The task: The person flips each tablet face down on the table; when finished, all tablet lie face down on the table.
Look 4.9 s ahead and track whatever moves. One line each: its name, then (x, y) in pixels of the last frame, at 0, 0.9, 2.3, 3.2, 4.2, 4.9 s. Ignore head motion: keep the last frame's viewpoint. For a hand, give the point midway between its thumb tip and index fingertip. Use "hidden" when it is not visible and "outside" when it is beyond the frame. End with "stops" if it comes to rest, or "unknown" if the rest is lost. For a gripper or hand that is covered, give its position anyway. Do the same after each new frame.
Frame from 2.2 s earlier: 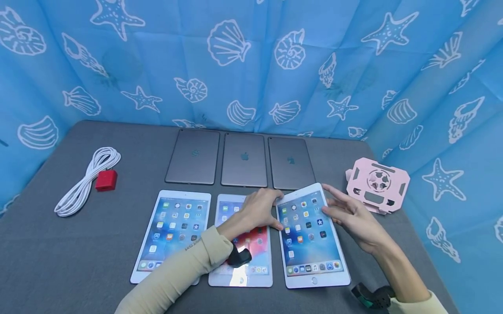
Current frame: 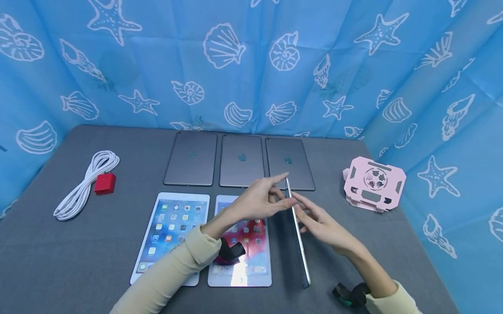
white and gold tablet: (298, 232) (284, 235) (303, 238) stops
left hand: (297, 187) (280, 193) (285, 205) (288, 207) (279, 207) (237, 204)
right hand: (298, 200) (290, 210) (309, 213) (311, 214) (294, 214) (267, 208)

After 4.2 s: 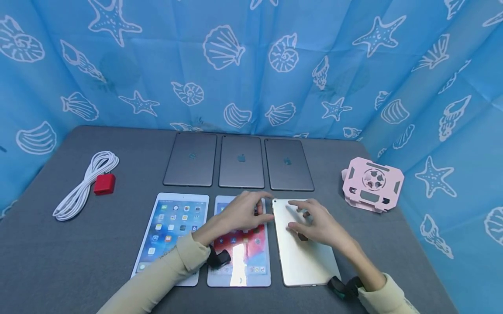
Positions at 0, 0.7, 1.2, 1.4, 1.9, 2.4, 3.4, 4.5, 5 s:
white and gold tablet: (240, 239) (240, 239) (240, 239) (239, 239) (239, 239) (239, 237) (246, 234) (256, 232) (248, 230)
left hand: (278, 207) (236, 204) (231, 210) (231, 210) (231, 209) (232, 209) (242, 207) (259, 202) (253, 188)
right hand: (293, 214) (266, 208) (267, 210) (265, 210) (266, 210) (269, 202) (268, 190) (265, 187) (254, 196)

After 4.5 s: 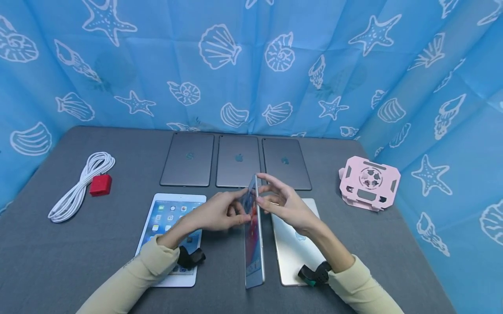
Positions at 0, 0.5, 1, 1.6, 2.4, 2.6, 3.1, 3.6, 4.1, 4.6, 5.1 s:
white and gold tablet: (253, 232) (245, 229) (238, 231) (232, 233) (232, 234) (234, 235) (238, 237) (239, 237) (242, 240) stops
left hand: (256, 202) (250, 188) (242, 187) (229, 190) (226, 193) (225, 194) (223, 200) (224, 203) (225, 208) stops
right hand: (262, 186) (251, 195) (247, 206) (246, 208) (248, 209) (250, 209) (257, 210) (260, 210) stops

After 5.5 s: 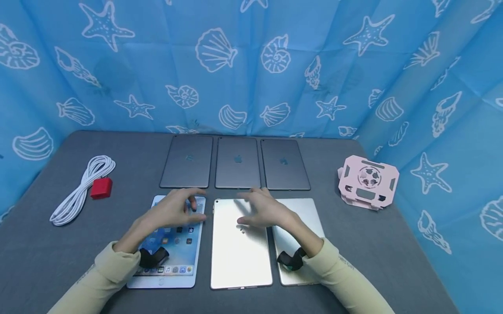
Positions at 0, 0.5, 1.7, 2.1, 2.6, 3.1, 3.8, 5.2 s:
white and gold tablet: (167, 241) (168, 240) (165, 239) (161, 239) (160, 238) (168, 235) (172, 233) (152, 231)
left hand: (210, 204) (170, 210) (169, 207) (171, 207) (173, 205) (182, 206) (191, 207) (165, 180)
right hand: (241, 209) (208, 211) (205, 203) (201, 200) (196, 197) (196, 191) (196, 189) (190, 202)

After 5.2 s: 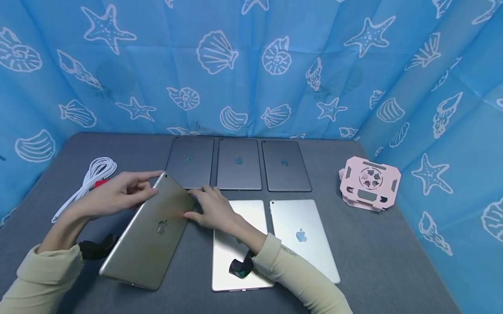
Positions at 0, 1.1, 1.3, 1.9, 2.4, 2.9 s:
white and gold tablet: (153, 233) (160, 239) (163, 241) (168, 244) stops
left hand: (166, 182) (165, 196) (166, 199) (171, 206) (170, 209) (169, 213)
right hand: (191, 203) (203, 211) (205, 211) stops

